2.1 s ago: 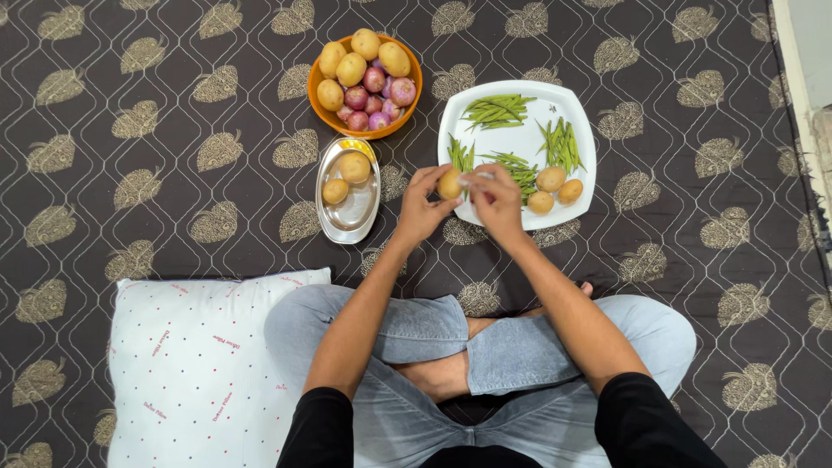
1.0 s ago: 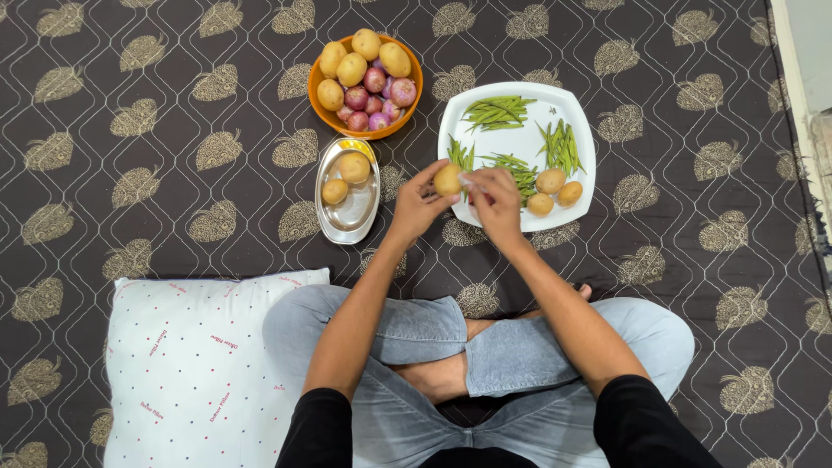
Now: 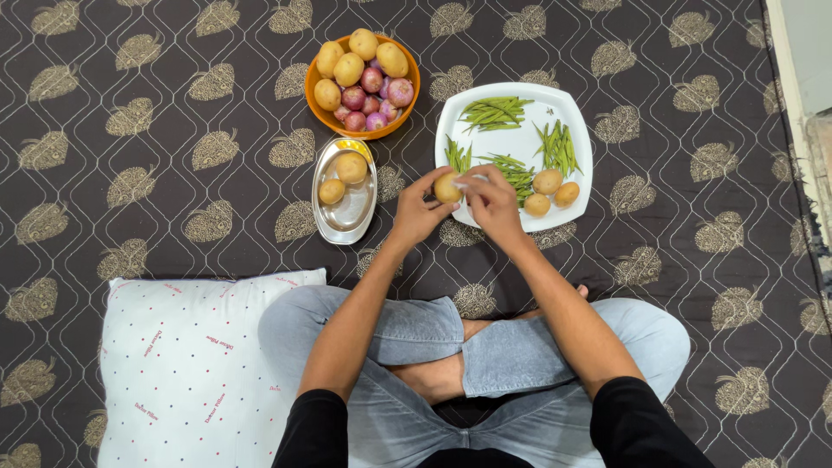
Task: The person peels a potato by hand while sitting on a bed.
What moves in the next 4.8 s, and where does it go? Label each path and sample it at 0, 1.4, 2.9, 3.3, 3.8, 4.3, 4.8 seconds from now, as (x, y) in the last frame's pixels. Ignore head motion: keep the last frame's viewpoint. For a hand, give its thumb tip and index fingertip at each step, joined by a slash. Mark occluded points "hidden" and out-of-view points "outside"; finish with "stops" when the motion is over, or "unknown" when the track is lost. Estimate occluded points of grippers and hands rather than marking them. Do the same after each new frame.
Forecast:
small red-handled knife: (471, 186) (468, 194) (470, 197) (470, 197) (510, 177) (473, 194) (467, 197)
left hand: (457, 207)/(451, 168) (456, 205)/(448, 164) (454, 207)/(456, 176) (454, 209)/(457, 177) (440, 177)/(445, 165) (443, 177)/(453, 169) (445, 182)/(451, 171)
right hand: (469, 191)/(457, 182) (461, 192)/(458, 181) (463, 193)/(454, 182) (463, 193)/(453, 183) (495, 167)/(496, 159) (465, 192)/(460, 182) (463, 194)/(457, 185)

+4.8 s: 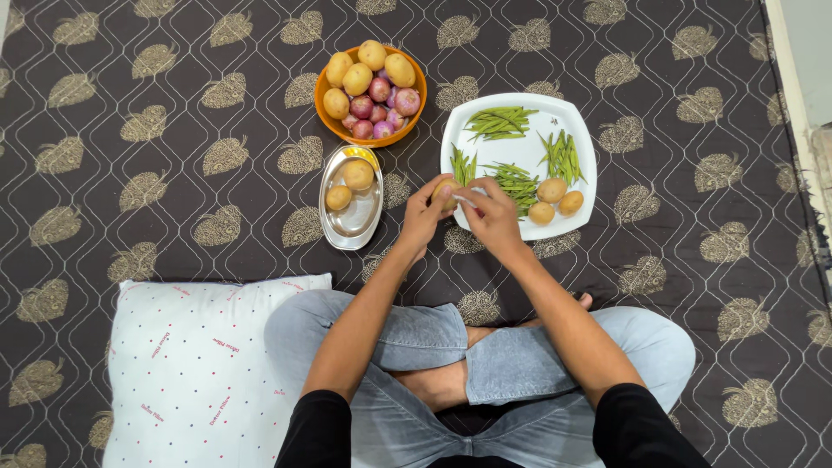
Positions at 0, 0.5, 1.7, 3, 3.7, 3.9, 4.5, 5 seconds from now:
small red-handled knife: (468, 203) (495, 191) (458, 210) (460, 213) (462, 212) (467, 205) (483, 194) (473, 197)
left hand: (447, 188)/(453, 177) (437, 182)/(455, 183) (426, 184)/(439, 194) (408, 173)/(437, 196) (420, 175)/(441, 198) (422, 174)/(442, 196) (460, 206)/(443, 177) (459, 205)/(443, 176)
right hand: (464, 200)/(458, 190) (484, 185)/(482, 174) (453, 209)/(448, 200) (454, 210)/(446, 201) (455, 207)/(449, 198) (460, 201)/(454, 191) (471, 189)/(468, 179) (468, 196)/(459, 185)

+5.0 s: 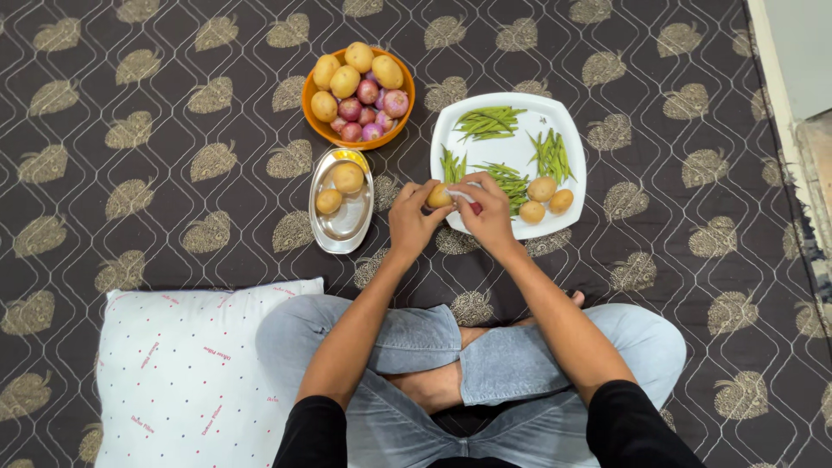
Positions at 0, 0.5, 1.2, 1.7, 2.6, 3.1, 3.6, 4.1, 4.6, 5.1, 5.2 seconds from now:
large yellow potato: (439, 196) (448, 209) (525, 191) stops
small yellow potato: (329, 202) (329, 202) (329, 202) (336, 209) (439, 198) (443, 199) (441, 196) stops
small red-handled knife: (465, 199) (562, 137) (571, 152) (541, 166) (460, 199) (465, 197) (463, 202) (474, 193) (458, 202) stops
left hand: (452, 207)/(436, 179) (453, 213)/(438, 201) (466, 194)/(447, 176) (335, 205)/(324, 183) (447, 203)/(442, 179) (455, 207)/(442, 183) (450, 204)/(438, 182) (452, 207)/(439, 178) (445, 206)/(433, 176) stops
right hand: (460, 198)/(451, 187) (544, 129)/(543, 121) (554, 144)/(556, 134) (523, 163)/(523, 152) (452, 199)/(448, 186) (455, 197)/(449, 189) (458, 198)/(451, 192) (459, 190)/(459, 179) (450, 199)/(445, 190) stops

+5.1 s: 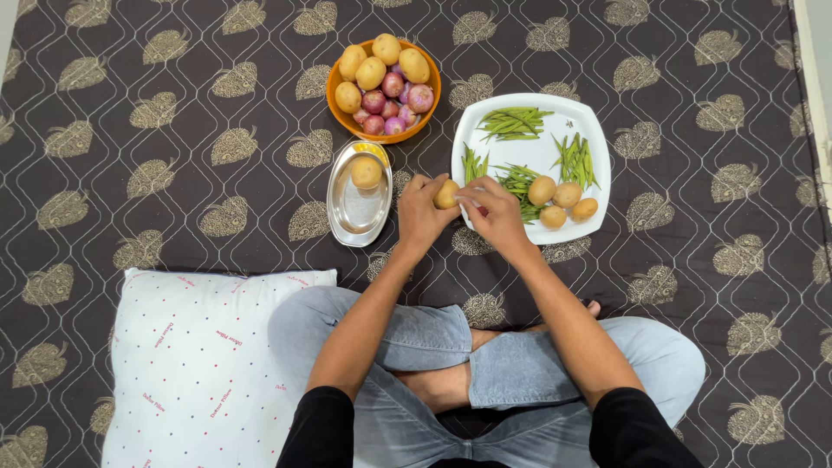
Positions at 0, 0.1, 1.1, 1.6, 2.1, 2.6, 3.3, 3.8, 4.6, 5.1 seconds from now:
small red-handled knife: (472, 203) (471, 203) (488, 193) (485, 197) (495, 193) (488, 195) (487, 193) (478, 200) (480, 198) (485, 196)
right hand: (462, 200)/(458, 191) (461, 202)/(457, 194) (474, 192)/(471, 181) (475, 193)/(470, 184) (481, 189)/(477, 178) (474, 194)/(470, 182) stops

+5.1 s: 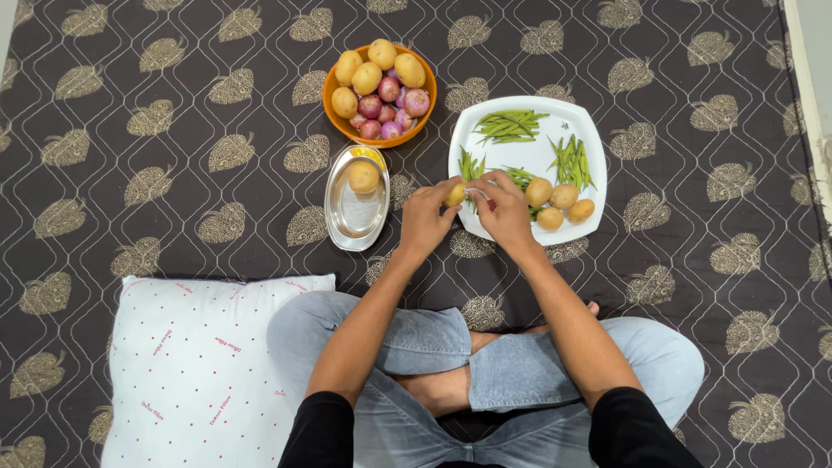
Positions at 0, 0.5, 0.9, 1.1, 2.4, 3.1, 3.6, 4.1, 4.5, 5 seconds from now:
left hand: (460, 209)/(460, 178) (457, 205)/(450, 171) (455, 206)/(462, 177) (454, 207)/(460, 178) (454, 205)/(460, 178) (460, 197)/(453, 169) (459, 200)/(456, 171) (459, 199)/(454, 170) (457, 197)/(451, 168) (459, 191)/(450, 165)

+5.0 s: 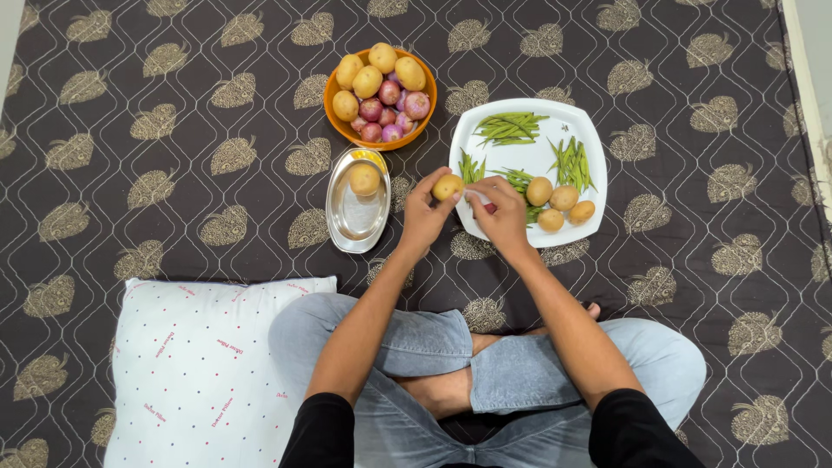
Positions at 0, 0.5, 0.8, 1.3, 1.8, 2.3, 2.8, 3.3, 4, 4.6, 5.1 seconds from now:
small yellow potato: (447, 187) (449, 187) (454, 191) (446, 189) (450, 191) (457, 193) (452, 193) (450, 194) (450, 197) stops
left hand: (458, 195)/(450, 169) (458, 193)/(453, 171) (462, 197)/(458, 175) (456, 194)/(450, 172) (458, 196)/(455, 176) (465, 201)/(452, 173) (466, 205)/(449, 175) (461, 207)/(447, 173) (459, 211)/(453, 180) (462, 219)/(459, 186) (456, 214)/(453, 179)

